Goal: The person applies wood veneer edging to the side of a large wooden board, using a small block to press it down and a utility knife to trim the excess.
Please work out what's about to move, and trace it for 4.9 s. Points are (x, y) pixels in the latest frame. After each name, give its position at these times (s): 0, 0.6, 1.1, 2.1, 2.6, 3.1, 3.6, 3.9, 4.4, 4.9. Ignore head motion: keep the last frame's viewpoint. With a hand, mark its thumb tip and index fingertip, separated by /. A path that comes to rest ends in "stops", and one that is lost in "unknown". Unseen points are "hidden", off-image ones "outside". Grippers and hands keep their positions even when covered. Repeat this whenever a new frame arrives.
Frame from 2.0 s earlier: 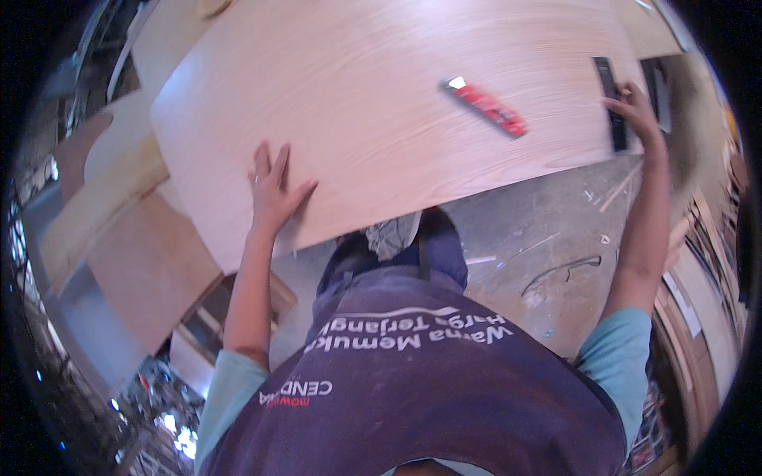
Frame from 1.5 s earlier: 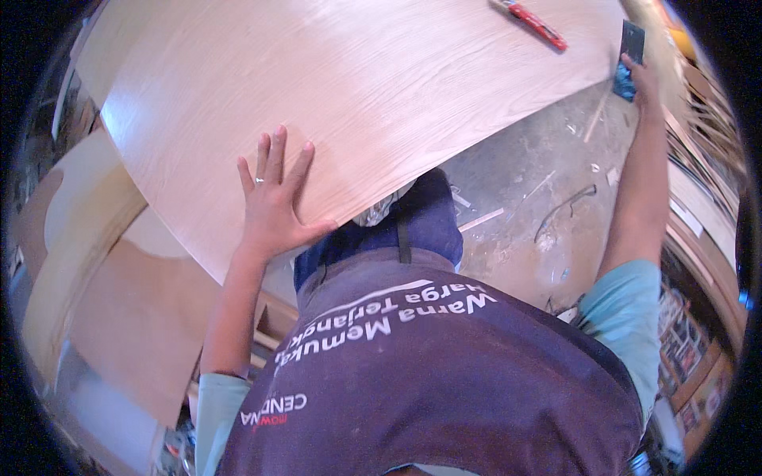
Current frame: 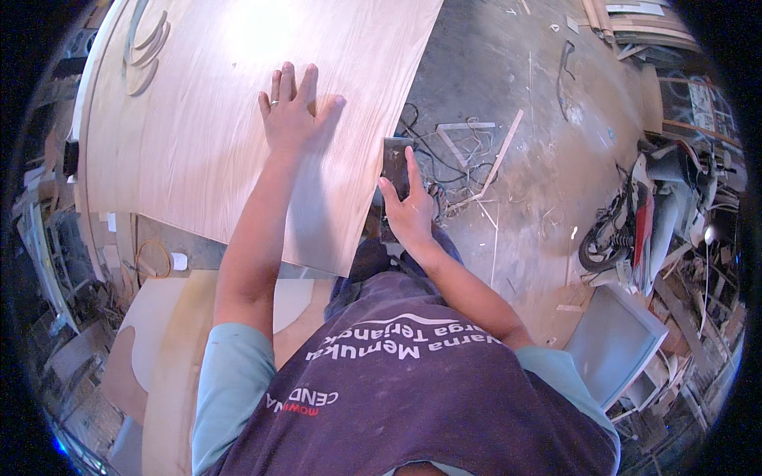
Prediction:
flat dark metal blade: (396, 178) (392, 160) (391, 162) (394, 151) (395, 136) (404, 120) (404, 114) (438, 102) (436, 134) (503, 173)
left hand: (341, 101)/(312, 66) (339, 99)/(310, 64) (338, 99)/(309, 66) (337, 100)/(310, 66) (337, 99)/(311, 65) (335, 100)/(310, 65) (335, 99)/(310, 65) (335, 100)/(308, 66) (327, 104)/(298, 75) (268, 244)/(248, 259)
right hand: (385, 180)/(415, 146) (380, 160)/(412, 129) (380, 160)/(414, 129) (382, 148)/(415, 119) (383, 130)/(417, 102) (391, 112)/(424, 86) (387, 111)/(424, 85) (423, 76)/(441, 76) (416, 105)/(434, 92) (487, 147)/(492, 147)

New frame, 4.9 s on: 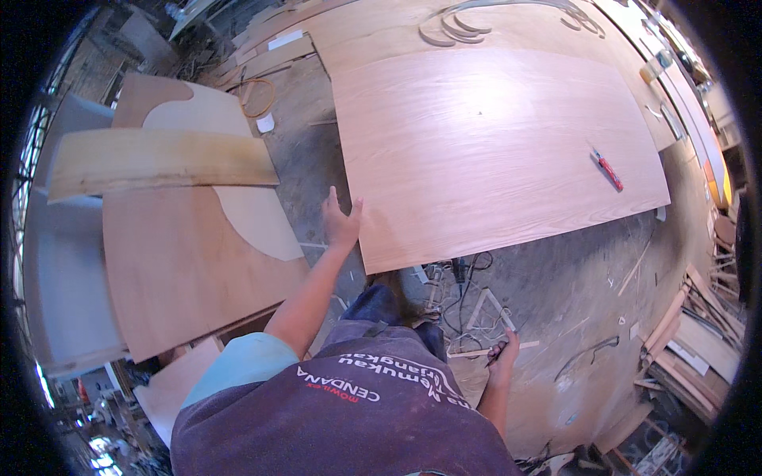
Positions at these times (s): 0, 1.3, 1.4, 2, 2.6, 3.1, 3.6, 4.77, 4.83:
flat dark metal blade: (498, 351) (387, 298) (386, 298) (385, 298) (378, 272) (384, 269) (404, 266) (391, 269) (393, 270)
left hand: (359, 200)/(336, 187) (374, 209)/(378, 207) (375, 207)/(378, 204) (380, 199)/(380, 197) (378, 199)/(378, 194) (351, 220)/(371, 238) (414, 271)/(416, 281) (360, 230)/(399, 243) (358, 230)/(400, 245)
right hand: (510, 327)/(512, 331) (384, 310)/(395, 283) (383, 309)/(395, 283) (379, 307)/(395, 282) (370, 282)/(390, 258) (376, 281)/(395, 256) (398, 279)/(411, 251) (386, 285)/(401, 257) (385, 287)/(401, 259)

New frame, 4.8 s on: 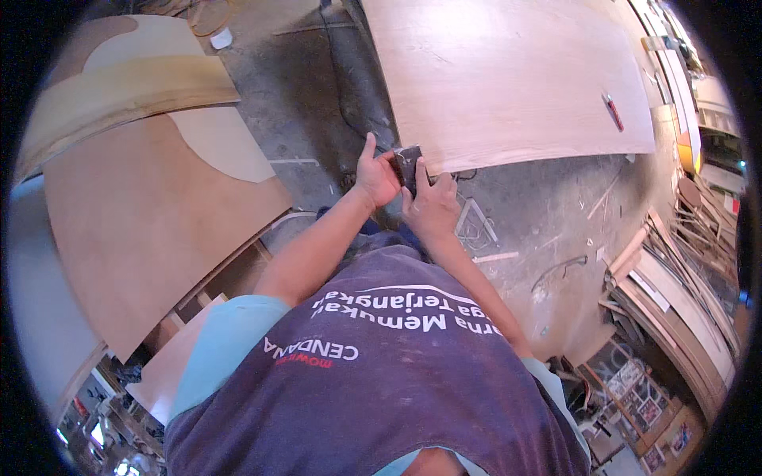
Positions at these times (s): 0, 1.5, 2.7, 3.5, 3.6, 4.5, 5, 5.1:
flat dark metal blade: (412, 173) (398, 170) (394, 144) (383, 85) (384, 78) (359, 13) outside outside
left hand: (367, 131)/(413, 146) (365, 31)/(360, 37) (368, 33)/(364, 37) (356, 26)/(356, 39) (334, 37)/(342, 56) (407, 156)/(405, 161) stops
right hand: (405, 192)/(422, 160) (388, 191)/(407, 154) (386, 165)/(403, 127) (377, 103)/(392, 73) (378, 96)/(393, 67) (356, 26)/(372, 5) outside outside

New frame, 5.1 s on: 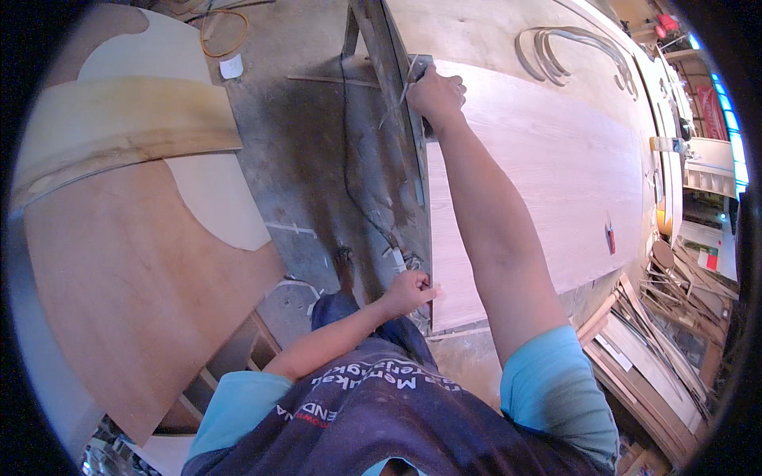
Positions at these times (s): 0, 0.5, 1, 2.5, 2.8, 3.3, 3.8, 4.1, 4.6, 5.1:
flat dark metal blade: (419, 75) (536, 216) hidden (630, 296) (624, 261) (632, 263) (631, 260) (632, 252) (632, 247) (635, 229)
left hand: (438, 292)/(436, 293) (430, 286)/(431, 282) (425, 245)/(422, 217) (630, 251)/(634, 235) (622, 260)/(628, 233) (626, 210)/(629, 191) (626, 186)/(627, 169) unknown
right hand: (413, 88)/(433, 74) (542, 202)/(538, 188) (444, 401)/(441, 403) (629, 293)/(626, 292) (625, 253)/(623, 252) (631, 266)/(634, 255) (629, 263)/(633, 252) (630, 256)/(634, 245) (631, 250)/(634, 240) (634, 232)/(636, 222)

